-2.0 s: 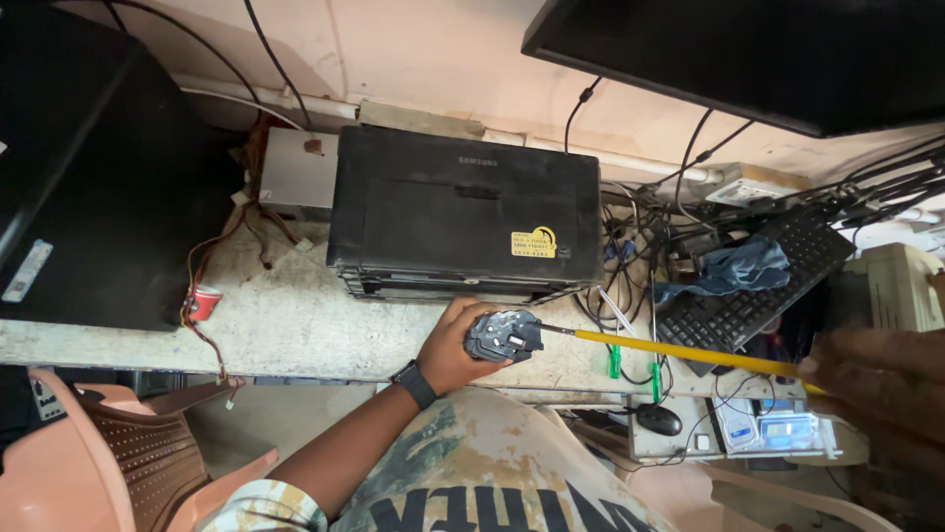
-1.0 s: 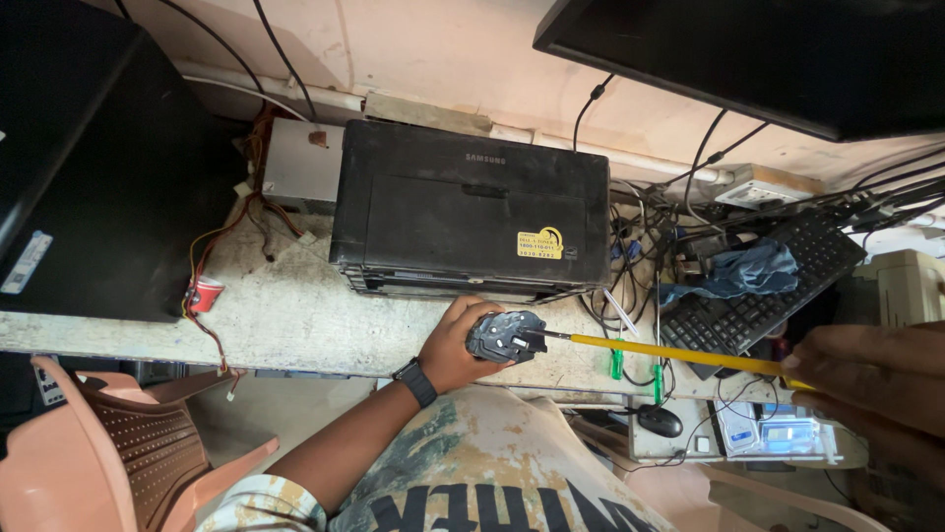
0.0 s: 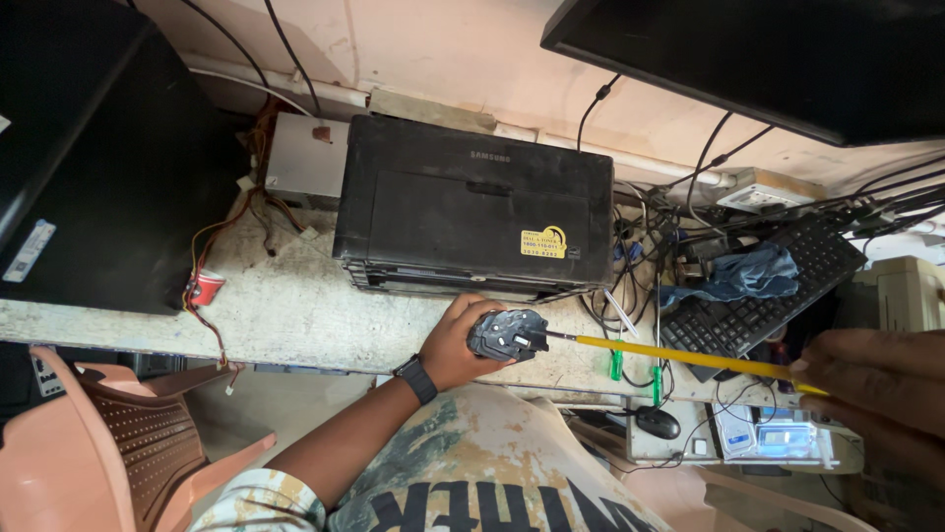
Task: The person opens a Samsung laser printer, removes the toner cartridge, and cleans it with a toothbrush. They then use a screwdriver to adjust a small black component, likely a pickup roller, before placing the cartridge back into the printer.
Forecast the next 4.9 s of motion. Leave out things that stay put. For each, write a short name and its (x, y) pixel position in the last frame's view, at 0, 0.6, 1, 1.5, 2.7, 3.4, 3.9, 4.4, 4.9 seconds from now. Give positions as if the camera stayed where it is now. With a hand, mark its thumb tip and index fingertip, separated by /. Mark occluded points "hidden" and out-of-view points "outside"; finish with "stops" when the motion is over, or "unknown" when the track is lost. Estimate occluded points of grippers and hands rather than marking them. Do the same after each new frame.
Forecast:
long yellow screwdriver: (697, 358) (697, 359) (700, 357) (701, 356) (704, 352) (699, 350) (697, 347) (693, 345) (659, 340)
right hand: (836, 422)/(804, 381) (826, 420)/(799, 373) (829, 409)/(803, 361) (834, 426)/(807, 379) (817, 398)/(798, 346) (819, 401)/(794, 356) (816, 397)/(788, 356) (808, 396)/(781, 351) (756, 377)/(739, 337)

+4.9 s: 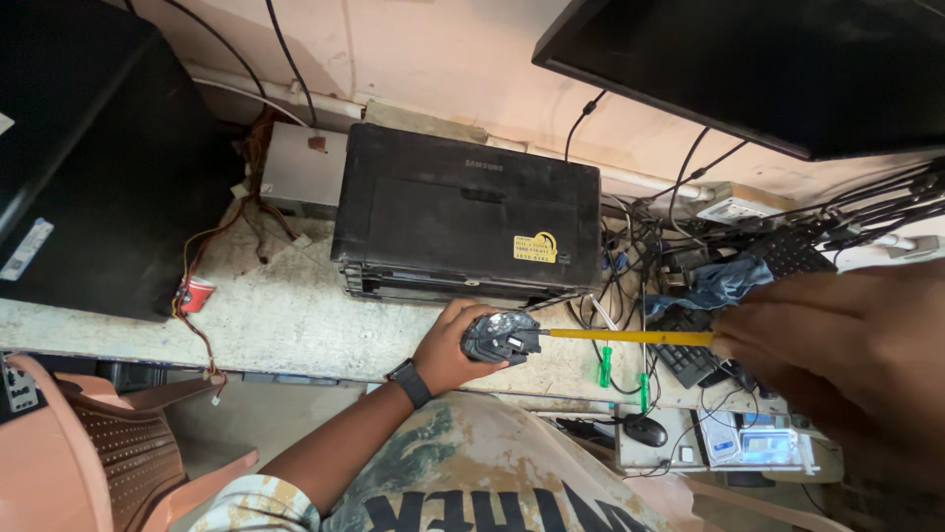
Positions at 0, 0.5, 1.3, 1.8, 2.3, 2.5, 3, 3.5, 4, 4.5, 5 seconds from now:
black toner cartridge: (501, 337) (500, 338) (501, 337) (498, 342) (522, 349) (526, 351) (519, 372) (514, 345) (510, 337) stops
long yellow screwdriver: (650, 337) (617, 336) (659, 315) (684, 299) (684, 286) (678, 272) (651, 253) (685, 285) (656, 302) (657, 267) (661, 263)
left hand: (504, 365)/(496, 312) (501, 366)/(494, 313) (503, 370)/(488, 307) (509, 368)/(495, 311) (599, 333)/(597, 303) (589, 321)/(598, 296) (578, 352)/(587, 302) (531, 367)/(525, 321) (527, 354)/(521, 306) stops
right hand: (742, 368)/(724, 332) (690, 379)/(638, 310) (663, 336)/(665, 268) (709, 298)/(758, 228) (691, 308)/(755, 249) (667, 285)/(703, 238) (632, 277)/(656, 237) (656, 297)/(686, 265) (614, 316)/(624, 282) (605, 291)/(605, 278) (630, 295)/(597, 256)

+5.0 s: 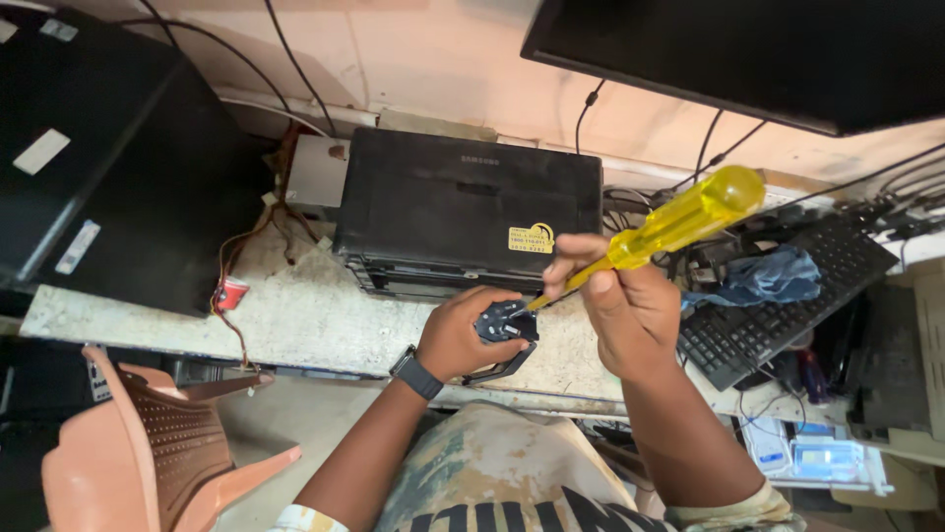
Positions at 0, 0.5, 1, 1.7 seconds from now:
long yellow screwdriver: (632, 248) (628, 265) (638, 263) (620, 285)
right hand: (598, 282)/(568, 244) (566, 286)/(574, 268) (622, 300)/(570, 271) (558, 303)/(571, 280)

